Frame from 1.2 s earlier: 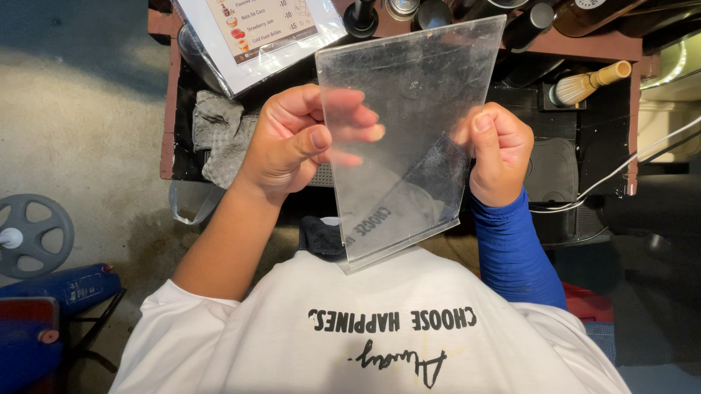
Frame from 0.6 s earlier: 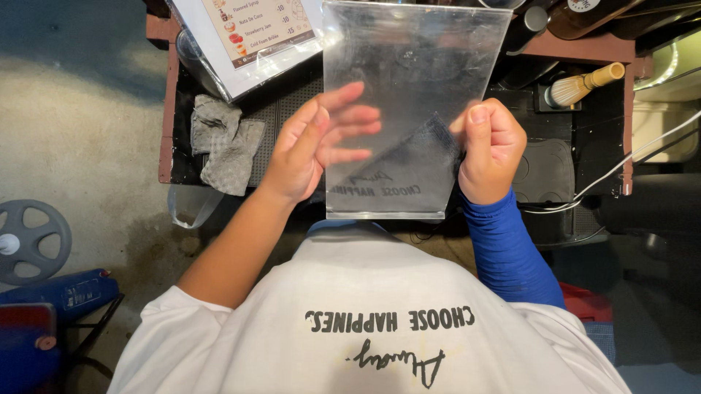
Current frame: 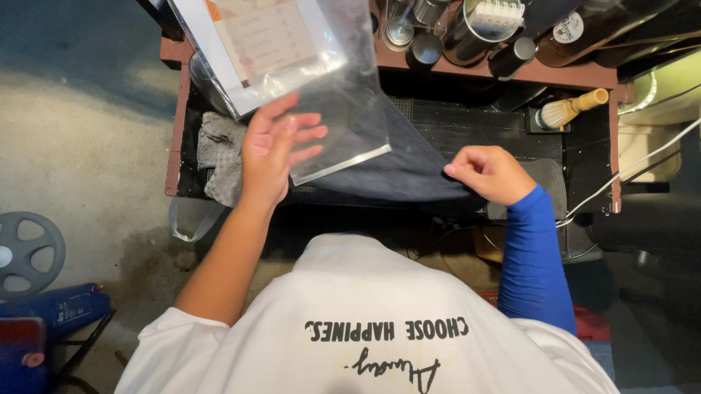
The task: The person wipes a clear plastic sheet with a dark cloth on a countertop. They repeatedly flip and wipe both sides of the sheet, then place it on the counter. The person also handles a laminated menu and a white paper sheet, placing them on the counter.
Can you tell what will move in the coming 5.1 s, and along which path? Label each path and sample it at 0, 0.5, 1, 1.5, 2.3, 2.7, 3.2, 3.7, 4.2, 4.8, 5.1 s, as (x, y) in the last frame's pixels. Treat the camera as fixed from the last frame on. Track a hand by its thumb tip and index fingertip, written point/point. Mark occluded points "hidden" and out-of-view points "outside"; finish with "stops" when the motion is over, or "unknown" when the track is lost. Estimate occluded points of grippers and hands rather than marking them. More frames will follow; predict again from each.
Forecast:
clear acrylic sign holder: (305, 79) (370, 164) (345, 159) (345, 154) (349, 160) (346, 156) (349, 155) (345, 155) (348, 160) (348, 158) (350, 153)
dark cloth: (400, 166) (476, 176) (389, 149) (369, 154) (376, 124) (383, 172) (350, 158) (372, 169) (373, 130) (434, 163) (475, 157)
left hand: (293, 121)/(295, 99) (339, 167)/(349, 160) (323, 158)/(314, 135) (326, 199)/(301, 166) (327, 200)/(305, 168) (324, 204)/(306, 169) (316, 204)/(298, 167) (332, 221)/(311, 172) (331, 214)/(312, 171) (329, 207)/(333, 189) (335, 196)/(334, 184)
right hand: (444, 176)/(453, 174) (512, 164)/(508, 166) (363, 175)/(365, 150) (329, 185)/(330, 163) (348, 140)/(351, 122) (356, 203)/(352, 188) (320, 195)/(303, 171) (350, 213)/(349, 203) (348, 135)/(353, 118) (443, 158)/(449, 149) (504, 146)/(506, 140)

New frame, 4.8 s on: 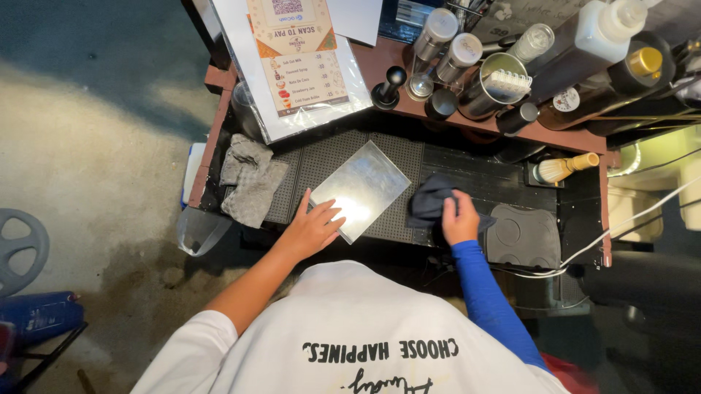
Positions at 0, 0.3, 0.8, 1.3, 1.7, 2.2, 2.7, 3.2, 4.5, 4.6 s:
dark cloth: (438, 204) (478, 202) (440, 190) (366, 209) (359, 189) (361, 192) (415, 177) (406, 196) (416, 191) (416, 195)
left hand: (336, 235)/(343, 218) (347, 225)/(347, 213) (317, 185)/(318, 186) (310, 205)/(309, 186) (310, 205)/(307, 194) (310, 203)/(308, 187) stops
right hand: (448, 200)/(453, 192) (505, 195)/(507, 190) (453, 184)/(456, 175) (332, 226)/(324, 198) (327, 207)/(319, 180) (330, 204)/(318, 175) (392, 179)/(394, 153) (367, 210)/(379, 181) (382, 201)/(391, 173) (384, 209)/(394, 182)

